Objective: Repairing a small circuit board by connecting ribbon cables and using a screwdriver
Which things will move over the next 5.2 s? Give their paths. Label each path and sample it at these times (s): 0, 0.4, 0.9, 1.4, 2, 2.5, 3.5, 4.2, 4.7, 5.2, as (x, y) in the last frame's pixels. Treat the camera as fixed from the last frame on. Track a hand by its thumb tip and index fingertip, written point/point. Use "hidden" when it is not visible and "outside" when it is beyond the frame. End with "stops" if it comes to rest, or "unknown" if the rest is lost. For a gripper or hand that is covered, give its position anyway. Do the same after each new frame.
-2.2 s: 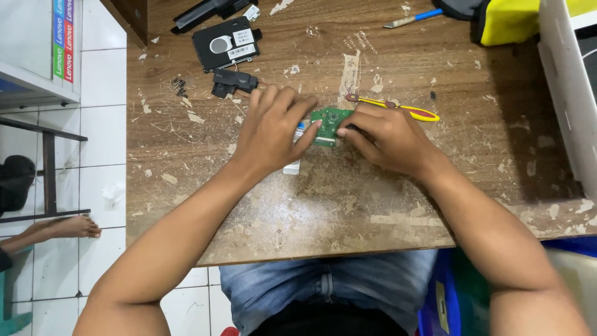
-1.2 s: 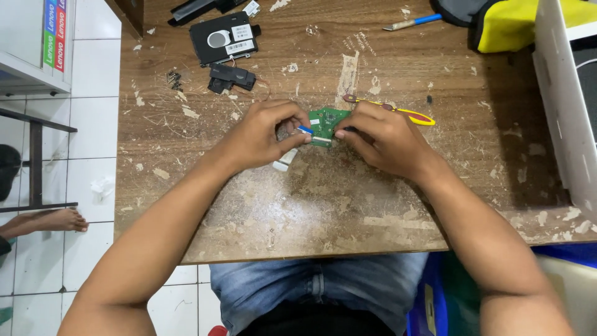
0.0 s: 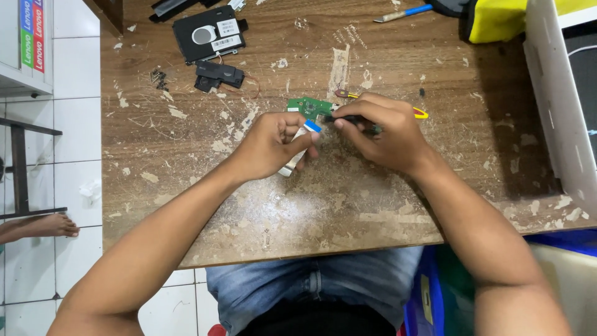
white ribbon cable with blue tip: (298, 154) (295, 156) (300, 161) (303, 154) (318, 152) (313, 152) (313, 156) (314, 161) stops
yellow and red toothbrush: (382, 105) (382, 105) (382, 105) (382, 105) (376, 94) (378, 116) (376, 126) (374, 127) (371, 125) (378, 128)
small black screwdriver: (343, 119) (332, 126) (331, 130) (338, 116) (338, 128) stops
left hand: (318, 135)/(317, 144) (312, 134)/(322, 148) (317, 146)/(318, 164) (316, 139)/(324, 156) (335, 136)/(343, 148) (325, 133)/(332, 147) (326, 137)/(331, 156) (327, 142)/(334, 158) (327, 144)/(336, 158) (329, 143)/(332, 161)
right hand: (336, 122)/(332, 119) (324, 129)/(319, 123) (328, 130)/(322, 129) (343, 124)/(336, 113) (366, 100)/(369, 98) (350, 118)/(365, 125) (351, 133)/(370, 135) (353, 133)/(371, 136) (343, 132)/(365, 136) (352, 139)/(372, 140)

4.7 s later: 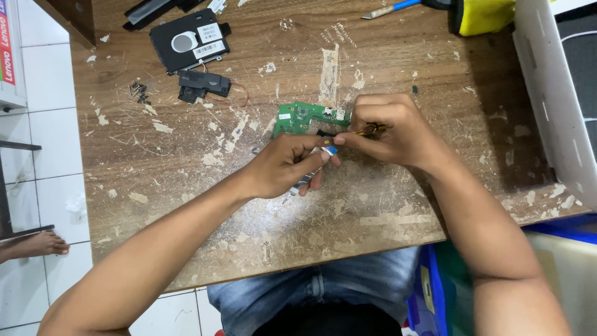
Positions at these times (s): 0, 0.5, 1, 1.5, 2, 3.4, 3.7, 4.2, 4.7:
white ribbon cable with blue tip: (311, 174) (309, 174) (308, 172) (309, 172) (309, 173) (318, 161) stops
yellow and red toothbrush: (368, 130) (376, 132) (377, 131) (374, 130) (379, 132) (377, 134) (380, 138) (378, 134) (378, 132)
left hand: (324, 153)/(334, 167) (326, 153)/(331, 171) (323, 152)/(332, 169) (323, 152)/(332, 168) (322, 156)/(335, 166) (323, 160)/(335, 173) (330, 162)/(329, 180) stops
right hand: (339, 138)/(362, 141) (349, 144)/(370, 145) (346, 143)/(369, 146) (346, 141)/(367, 144) (350, 142)/(369, 143) (341, 144)/(362, 146) (342, 151)/(361, 152) (339, 145)/(357, 148) (338, 144)/(359, 149)

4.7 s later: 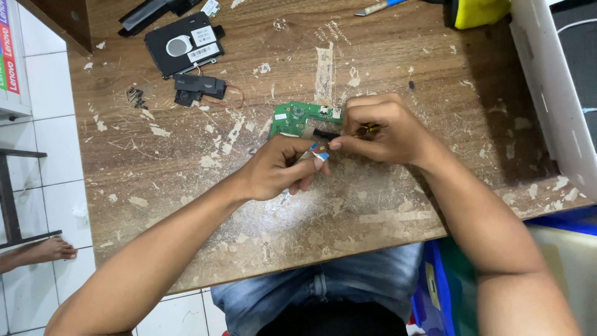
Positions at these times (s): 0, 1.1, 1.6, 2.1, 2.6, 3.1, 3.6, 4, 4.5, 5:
white ribbon cable with blue tip: (312, 160) (306, 164) (306, 170) (302, 174) (303, 174) (302, 163) (304, 181) (307, 191) (313, 173) (307, 167)
left hand: (321, 160)/(324, 176) (316, 151)/(326, 170) (319, 154)/(325, 176) (319, 154)/(322, 178) (319, 156)/(326, 172) (318, 156)/(325, 169) (328, 163)/(320, 189) (332, 174)/(319, 194) (334, 176)/(321, 193) (332, 167)/(322, 184)

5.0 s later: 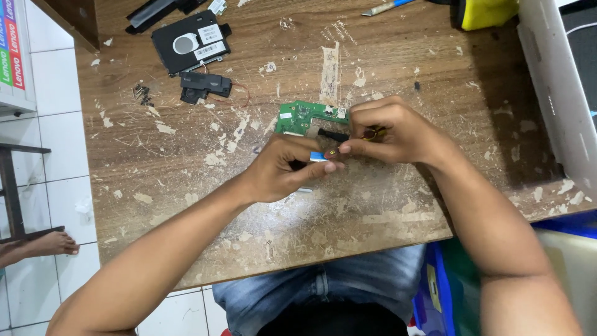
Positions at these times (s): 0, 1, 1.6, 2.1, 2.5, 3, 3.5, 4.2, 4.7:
white ribbon cable with blue tip: (312, 166) (319, 167) (310, 178) (309, 179) (298, 181) (306, 177) (306, 174) (309, 174) (307, 169)
yellow and red toothbrush: (372, 135) (362, 143) (365, 139) (365, 137) (368, 140) (374, 131) (368, 133) (350, 134) (362, 121)
left hand: (337, 167)/(326, 183) (339, 170)/(328, 183) (340, 161)/(328, 179) (339, 162)/(324, 180) (325, 160)/(323, 180) (328, 162)/(340, 164) (328, 158)/(339, 154) (326, 157)/(330, 162) (323, 149)/(337, 149)
right hand: (340, 147)/(363, 150) (332, 148)/(354, 152) (335, 151)/(358, 148) (337, 148)/(359, 145) (338, 148)/(356, 150) (347, 139)/(367, 143) (347, 140)/(367, 140) (325, 139)/(350, 139) (331, 125)/(353, 126)

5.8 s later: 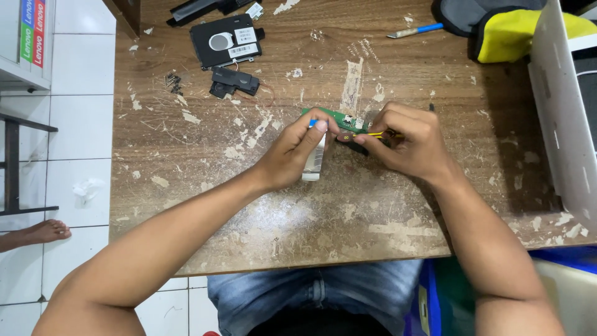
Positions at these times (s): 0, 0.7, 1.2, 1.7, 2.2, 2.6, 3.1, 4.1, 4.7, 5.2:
white ribbon cable with blue tip: (315, 154) (306, 140) (330, 150) (334, 159) (335, 163) (334, 166) (333, 165) (327, 166) stops
green circuit board: (338, 119) (337, 116) (345, 97) (341, 91) stops
yellow and red toothbrush: (382, 135) (373, 144) (384, 128) (383, 132) (365, 142) (373, 146) (367, 147) (361, 146) (355, 146) (366, 145)
small black screwdriver: (354, 147) (351, 128) (365, 104) stops
left hand: (323, 123)/(341, 130) (308, 114)/(321, 107) (327, 138)/(334, 128) (321, 141)/(330, 135) (322, 142)/(331, 133) (322, 145)/(333, 126) (322, 144)/(331, 127) (321, 141)/(329, 139) stops
right hand: (354, 134)/(372, 137) (352, 150)/(352, 140) (361, 131)/(366, 115) (370, 139)/(376, 134) (346, 146)/(359, 146) (349, 152)/(362, 154) (344, 154)/(358, 156) (337, 147)/(349, 149) (333, 147)/(345, 149) (344, 148)/(355, 149)

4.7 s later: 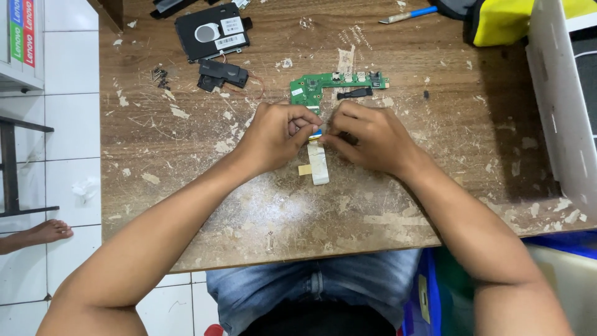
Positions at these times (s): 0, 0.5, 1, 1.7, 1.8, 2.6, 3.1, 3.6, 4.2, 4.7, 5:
yellow and red toothbrush: (348, 137) (359, 135) (366, 134) (364, 132) (367, 134) (362, 128) (362, 131) (375, 148) (363, 138) (366, 143) (371, 152)
left hand: (313, 134)/(322, 130) (312, 133)/(321, 129) (310, 132)/(318, 129) (307, 122)/(319, 119) (307, 121)/(318, 117) (310, 126)/(319, 122) stops
right hand: (326, 138)/(337, 140) (336, 139)/(348, 140) (342, 139)/(354, 139) (342, 139)/(353, 139) (343, 142)/(355, 142) (344, 135)/(354, 136) (342, 138)/(354, 140) (355, 163)/(368, 162) (340, 146)/(350, 146) (347, 156)/(357, 155) (353, 166)/(364, 165)

